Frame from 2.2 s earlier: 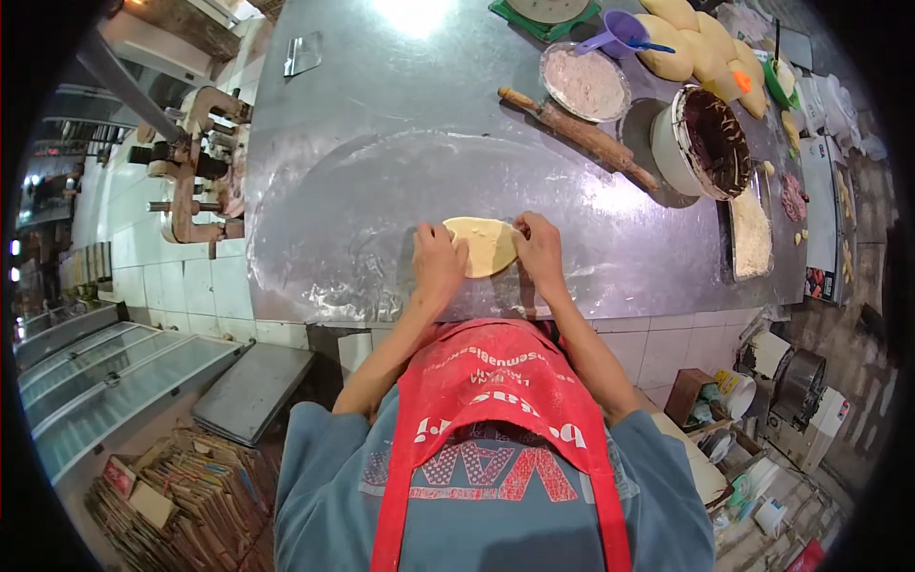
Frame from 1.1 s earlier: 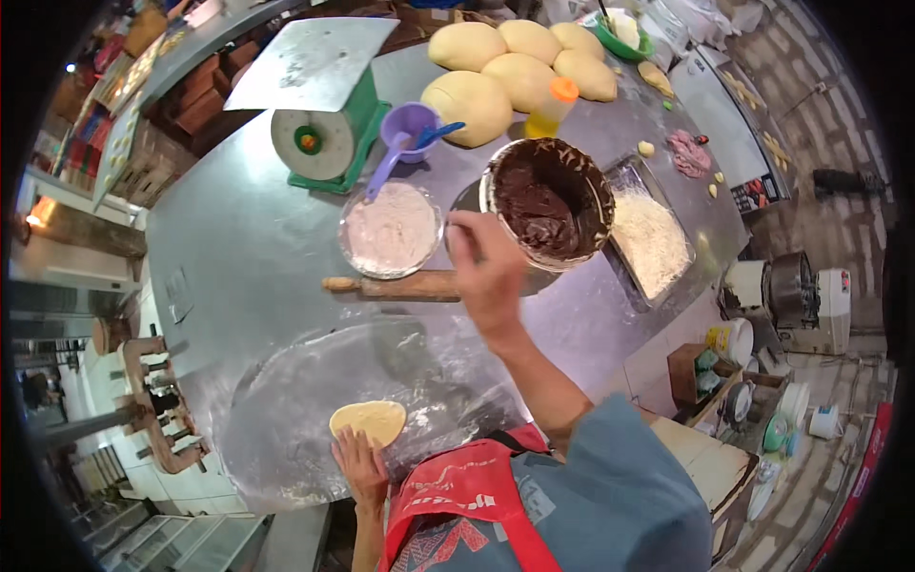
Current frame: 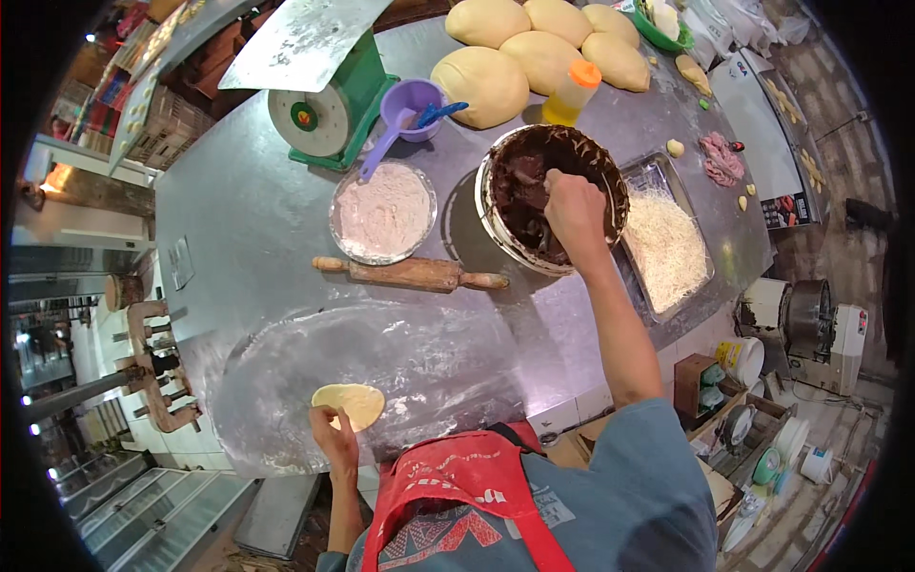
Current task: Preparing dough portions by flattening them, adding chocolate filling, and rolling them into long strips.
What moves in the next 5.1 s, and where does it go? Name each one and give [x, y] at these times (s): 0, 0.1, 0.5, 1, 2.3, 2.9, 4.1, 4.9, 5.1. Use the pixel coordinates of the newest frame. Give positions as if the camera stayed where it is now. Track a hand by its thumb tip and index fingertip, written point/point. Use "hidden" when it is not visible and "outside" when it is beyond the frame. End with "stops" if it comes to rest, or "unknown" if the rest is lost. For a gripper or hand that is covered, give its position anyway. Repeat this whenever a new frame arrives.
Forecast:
chocolate-coated spoon: [538, 183] [531, 194] [533, 199] [437, 313] [393, 391] hidden hidden hidden hidden
pinch of grated cheese: hidden hidden hidden hidden hidden hidden [693, 243] [329, 399] [340, 393]
left hand: [337, 413]/[336, 413] [338, 413]/[336, 412] [332, 411]/[331, 410] [327, 403]/[325, 397] [325, 396]/[324, 391] [294, 384]/[289, 374] [293, 392]/[292, 382] [334, 393]/[333, 386] [347, 390]/[347, 384]
right hand: [557, 186]/[556, 191] [545, 191]/[546, 197] [545, 194]/[542, 208] [454, 331]/[448, 325] [418, 389]/[405, 387] [554, 216]/[558, 215] [702, 246]/[702, 241] [351, 395]/[343, 389] [361, 389]/[354, 383]

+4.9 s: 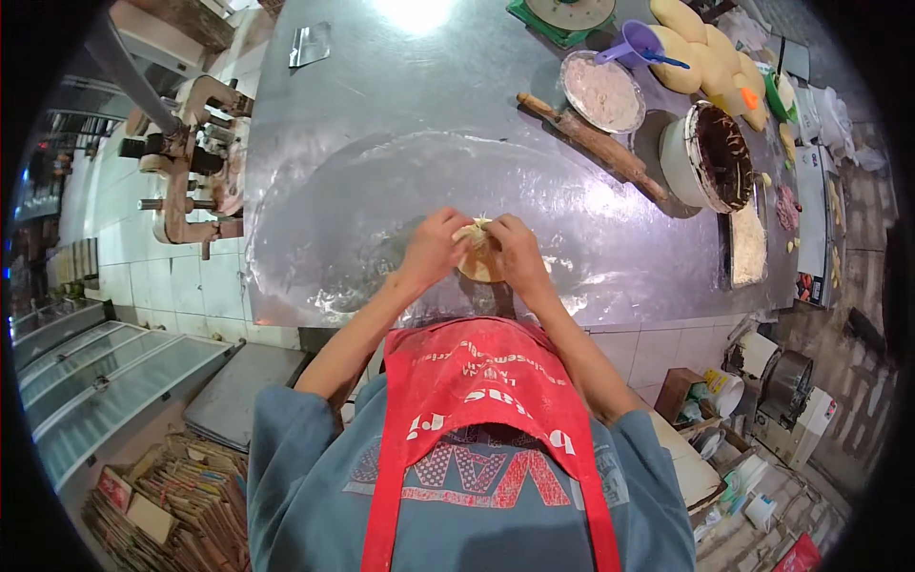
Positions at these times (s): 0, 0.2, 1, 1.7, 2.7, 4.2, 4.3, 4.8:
pinch of grated cheese: [476, 232] [487, 231] [495, 238] stops
blue-handled pastry brush: [663, 59] [663, 59] [663, 59] [663, 59] [608, 162] [563, 265] [535, 262] [521, 298]
left hand: [465, 234]/[467, 225] [476, 237]/[481, 230] [484, 243]/[486, 233] [434, 219]/[434, 209] [435, 246]/[430, 248] stops
right hand: [490, 240]/[488, 229] [500, 239]/[498, 229] [509, 245]/[504, 235] [660, 76]/[673, 84] [636, 162]/[626, 169] [573, 275]/[574, 272] [558, 277]/[557, 268] [520, 321]/[521, 304]

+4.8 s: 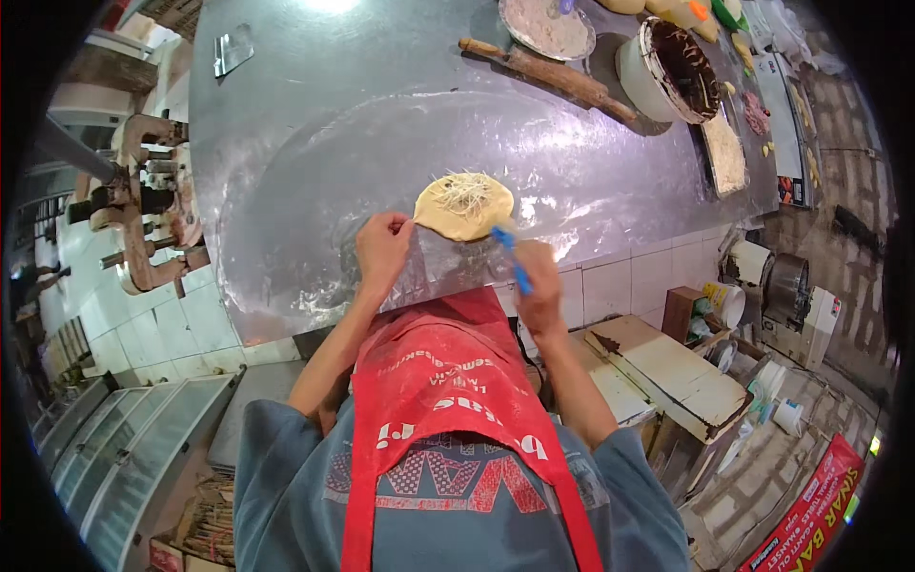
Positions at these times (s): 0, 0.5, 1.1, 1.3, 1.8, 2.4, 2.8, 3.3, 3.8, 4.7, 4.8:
blue-handled pastry brush: [509, 246] [551, 220] outside outside outside outside hidden hidden hidden hidden hidden
left hand: [408, 223]/[403, 222] [411, 217]/[406, 218] [386, 238]/[382, 237] [391, 221]/[387, 222] [436, 176]/[436, 172] [445, 175]/[444, 172] [451, 179]/[450, 174] [456, 208]/[460, 200] [453, 234]/[464, 207] [453, 274]/[461, 238] [453, 275]/[457, 241]
right hand: [514, 270]/[511, 253] [564, 220]/[562, 221] outside outside [477, 173]/[473, 166] [479, 167]/[476, 163] [475, 171]/[473, 164] [483, 210]/[478, 199] [503, 219]/[490, 200] [501, 249]/[484, 229] [509, 251]/[493, 230]

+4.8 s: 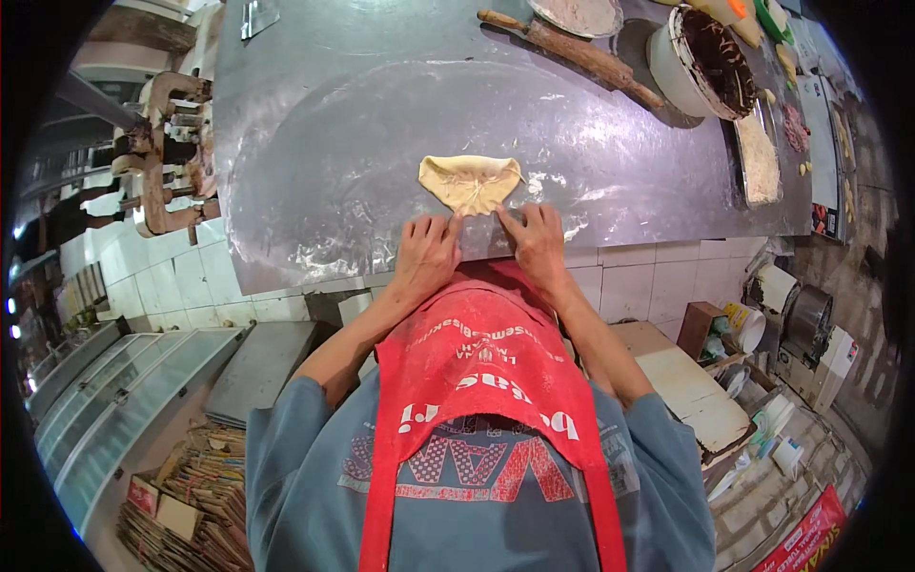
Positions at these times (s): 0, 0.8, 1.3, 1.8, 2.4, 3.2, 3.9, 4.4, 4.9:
left hand: [453, 246]/[460, 212] [418, 231]/[430, 198] [406, 220]/[421, 183] [399, 203]/[411, 170] [432, 175]/[437, 165] [423, 170]/[429, 159] [441, 177]/[445, 163] [462, 169]/[466, 162] [465, 202]/[471, 189]
right hand: [515, 228]/[499, 205] [538, 208]/[521, 185] [541, 198]/[523, 174] [539, 186]/[522, 158] [512, 176]/[507, 161] [470, 179]/[465, 167] [474, 179]/[468, 161] [487, 172]/[479, 157] [495, 202]/[481, 179]

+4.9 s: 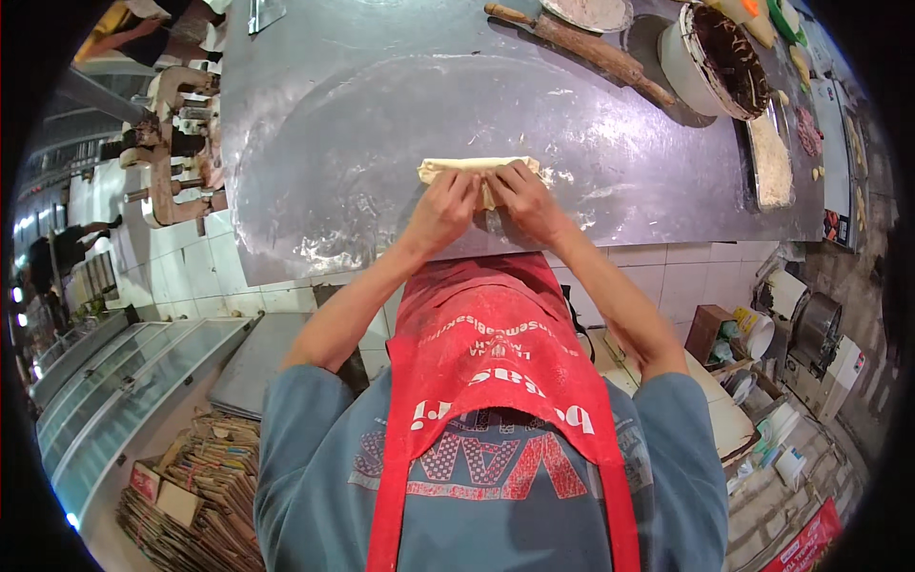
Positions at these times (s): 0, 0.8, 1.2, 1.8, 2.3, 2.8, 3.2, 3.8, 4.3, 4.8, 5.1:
left hand: [471, 198]/[478, 185] [509, 168]/[510, 159] [518, 167]/[522, 161] [517, 168]/[519, 163] [513, 201]/[516, 180] [425, 167]/[428, 157] [436, 184]/[443, 175] [480, 174]/[484, 163] [474, 207]/[485, 192] [418, 209]/[433, 184] [411, 209]/[422, 183]
right hand: [501, 198]/[487, 175] [531, 166]/[530, 154] [551, 174]/[550, 164] [545, 170]/[546, 159] [563, 186]/[550, 165] [486, 184]/[475, 163] [461, 195]/[455, 177] [512, 179]/[504, 160] [512, 204]/[503, 185] [448, 218]/[444, 192] [441, 214]/[437, 184]

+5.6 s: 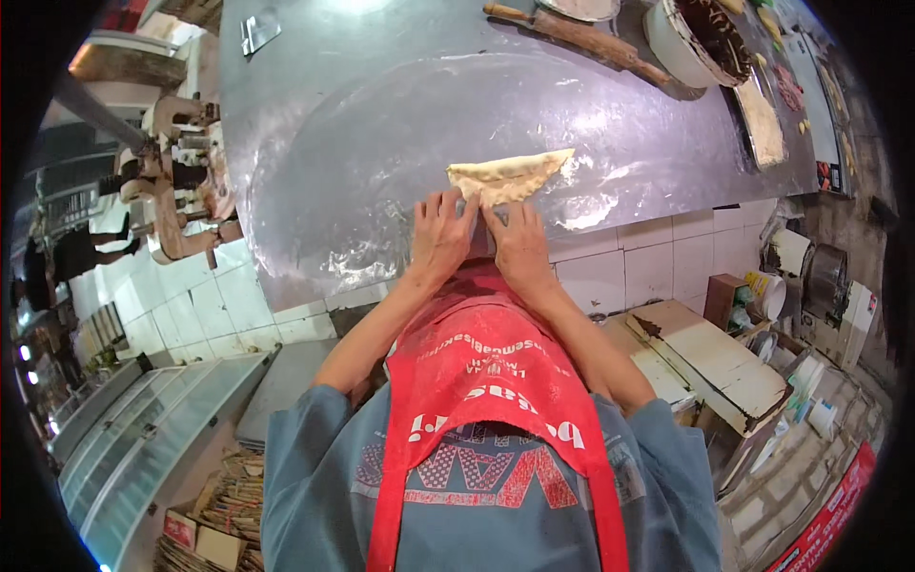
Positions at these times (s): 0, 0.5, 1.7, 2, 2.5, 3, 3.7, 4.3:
left hand: [466, 219]/[475, 194] [497, 222]/[513, 191] [527, 167]/[529, 158] [532, 163]/[534, 154] [532, 167]/[535, 156] [520, 197]/[528, 177] [457, 186]/[461, 175] [451, 178]/[454, 168]
right hand: [501, 225]/[487, 196] [547, 221]/[535, 189] [552, 161]/[547, 147] [556, 158]/[552, 150] [564, 153]/[558, 142] [578, 169]/[565, 147] [476, 190]/[470, 178] [469, 186]/[464, 177]

